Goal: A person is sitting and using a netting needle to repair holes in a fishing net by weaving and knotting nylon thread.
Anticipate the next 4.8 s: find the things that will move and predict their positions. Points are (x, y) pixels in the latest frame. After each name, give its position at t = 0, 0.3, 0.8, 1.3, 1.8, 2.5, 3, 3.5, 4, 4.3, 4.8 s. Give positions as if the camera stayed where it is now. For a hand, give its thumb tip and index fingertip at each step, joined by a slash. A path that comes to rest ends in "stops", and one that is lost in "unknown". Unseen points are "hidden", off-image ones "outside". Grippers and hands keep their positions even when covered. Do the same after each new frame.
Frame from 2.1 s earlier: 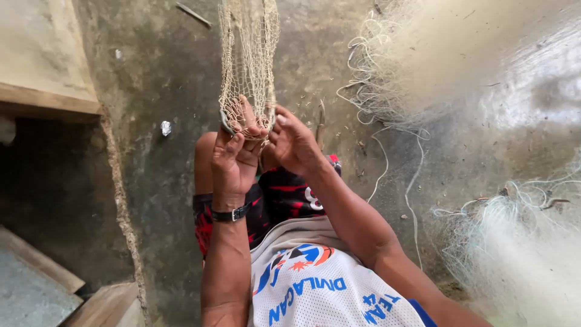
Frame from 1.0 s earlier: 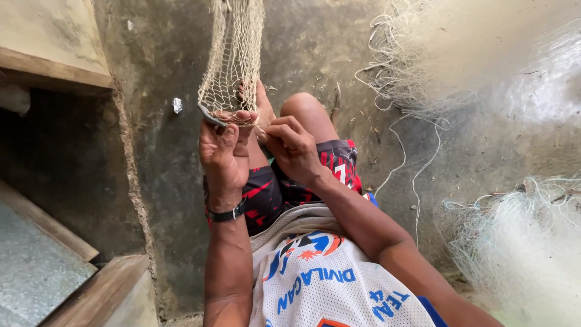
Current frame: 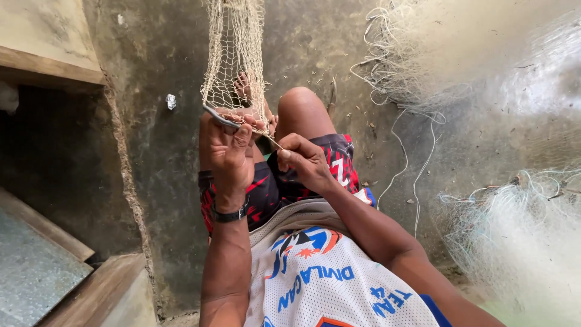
beige mesh fishing net: (236, 65) (240, 65) (262, 74) (280, 69) (273, 68) (277, 78) (277, 85) (280, 87) (282, 89) (285, 92) (284, 88)
left hand: (246, 123)/(233, 118) (251, 133)/(242, 127) (289, 151)/(271, 126) (288, 143)/(280, 136) (285, 144)/(285, 144) (289, 152)/(289, 150) (292, 159)/(293, 160) (298, 160)/(299, 160) (299, 163)/(299, 163) stops
right hand: (283, 151)/(280, 159) (289, 153)/(284, 158) (304, 165)/(297, 172) (304, 134)/(300, 137) (288, 123)/(285, 129) (295, 155)/(295, 152) (298, 158)/(298, 160) (306, 159)/(305, 160) (304, 160)/(301, 157) (307, 164)/(307, 162) (310, 167)/(305, 162)

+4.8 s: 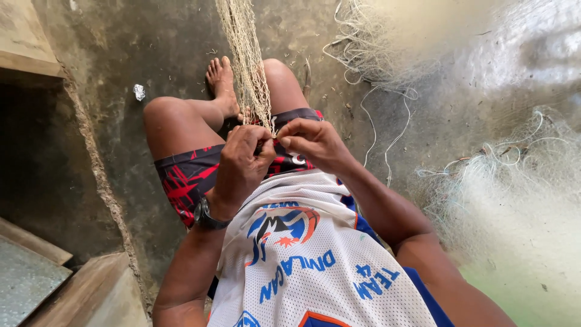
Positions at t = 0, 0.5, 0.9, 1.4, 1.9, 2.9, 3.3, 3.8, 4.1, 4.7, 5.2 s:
beige mesh fishing net: (248, 62) (248, 61) (249, 58) (252, 58) (253, 64) (253, 68) (254, 71) (257, 72) stops
left hand: (271, 138)/(273, 138) (271, 139)/(273, 139) (273, 139)/(273, 139) (271, 139)/(271, 138) (272, 142)/(265, 141) (272, 146)/(265, 152) (276, 147)/(271, 153) (282, 149)/(280, 154) (280, 145)/(278, 152) (282, 148)/(278, 153) (276, 143)/(277, 143)
right hand: (282, 143)/(277, 138) (279, 140)/(276, 136) (280, 139)/(280, 136) (279, 136)/(276, 134) (286, 137)/(286, 130) (297, 137)/(295, 127) (284, 150)/(284, 145) (285, 146)/(283, 144) (290, 148)/(289, 147) (288, 148)/(283, 145) (289, 143)/(287, 143)

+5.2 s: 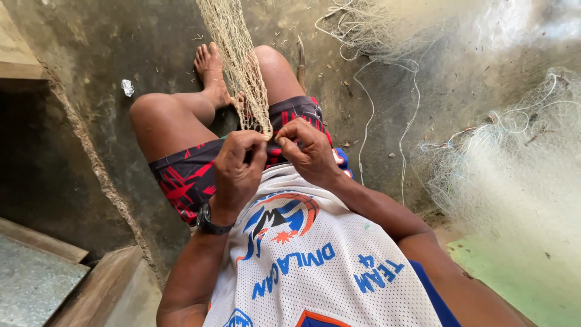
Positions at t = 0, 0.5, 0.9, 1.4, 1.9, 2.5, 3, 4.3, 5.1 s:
beige mesh fishing net: (241, 64) (234, 61) (236, 61) (240, 57) (235, 57) (227, 54) (223, 60) outside (173, 2)
left hand: (264, 140)/(265, 142) (258, 142)/(256, 135) (268, 144)/(271, 137) (262, 140)/(261, 136) (267, 138)/(267, 134) (247, 131)/(246, 129) (251, 145)/(248, 144) (257, 152)/(251, 156) (253, 155)/(249, 155)
right hand: (280, 138)/(277, 138) (268, 137)/(263, 133) (277, 140)/(273, 141) (288, 127)/(292, 116) (276, 136)/(276, 127) (279, 138)/(287, 136) (258, 139)/(252, 136) (265, 142)/(259, 141) (264, 150)/(255, 146)

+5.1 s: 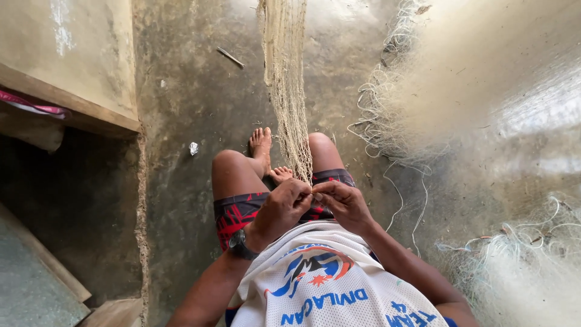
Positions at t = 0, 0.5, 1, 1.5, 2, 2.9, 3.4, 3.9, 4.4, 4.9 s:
beige mesh fishing net: (290, 91) (305, 129) (309, 128) (309, 126) (310, 123) (311, 126) (311, 127) (307, 122) (312, 123) (305, 128)
left hand: (314, 193)/(312, 193) (311, 185)/(310, 176) (311, 185)/(313, 178) (314, 185)/(319, 184) (318, 186)/(328, 186) (317, 189)/(319, 190) (311, 191)/(306, 189) (313, 192)/(311, 190) (316, 189)/(315, 190) (310, 191)/(306, 188)
right hand: (319, 195)/(312, 191) (324, 186)/(323, 180) (319, 184)/(316, 182) (320, 186)/(318, 186) (321, 187)/(317, 185) (322, 192)/(319, 191) (336, 190)/(332, 189) (319, 187)/(316, 184) (324, 187)/(321, 185) (327, 212)/(323, 211)

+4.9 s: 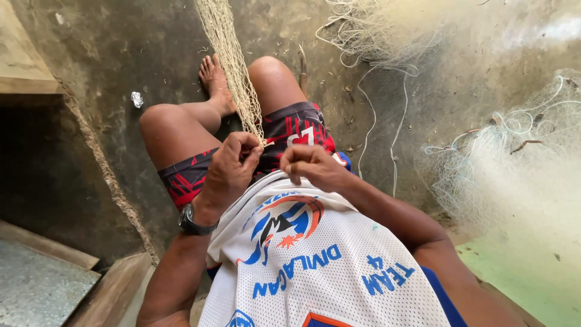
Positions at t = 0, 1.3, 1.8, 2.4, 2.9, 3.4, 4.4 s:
beige mesh fishing net: (234, 67) (238, 70) (214, 64) (193, 81) (213, 84) (210, 78) (242, 104)
left hand: (261, 149)/(255, 147) (271, 148)/(264, 155) (227, 140)/(217, 135) (202, 153)/(204, 142) (187, 158)/(186, 156) (172, 145)/(172, 140) (237, 145)/(236, 141)
right hand: (287, 169)/(282, 169) (293, 132)/(287, 133) (331, 86)/(328, 87) (317, 57)/(323, 38) (267, 96)/(257, 101) (276, 106)/(271, 101) (275, 129)/(272, 96)

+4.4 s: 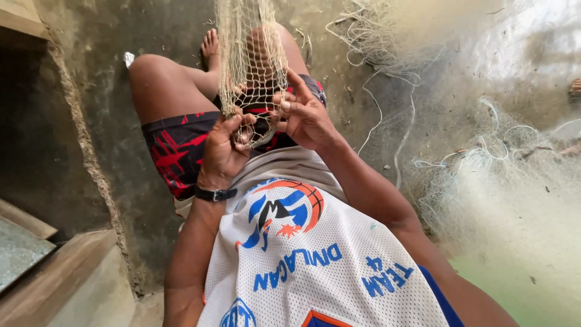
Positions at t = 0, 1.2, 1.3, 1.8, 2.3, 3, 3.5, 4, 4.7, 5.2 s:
beige mesh fishing net: (251, 73) (262, 75) (264, 76) (260, 76) (258, 79) (261, 78) (267, 77) (272, 75) (273, 68) (273, 69)
left hand: (240, 117)/(239, 112) (251, 128)/(248, 122) (260, 132)/(253, 125) (269, 137)/(260, 135) (267, 131)/(253, 131) (261, 135)/(254, 133) (271, 142)/(267, 134) (267, 137)/(265, 132) (277, 135)/(270, 126) (282, 136)/(282, 135)
right hand: (283, 106)/(284, 71) (295, 130)/(292, 111) (293, 131)/(292, 112) (279, 146)/(280, 134) (281, 151)/(282, 135) (289, 134)/(291, 123) (287, 141)/(287, 130) (306, 141)/(306, 132) (298, 140)/(303, 136) (303, 130)/(302, 136)

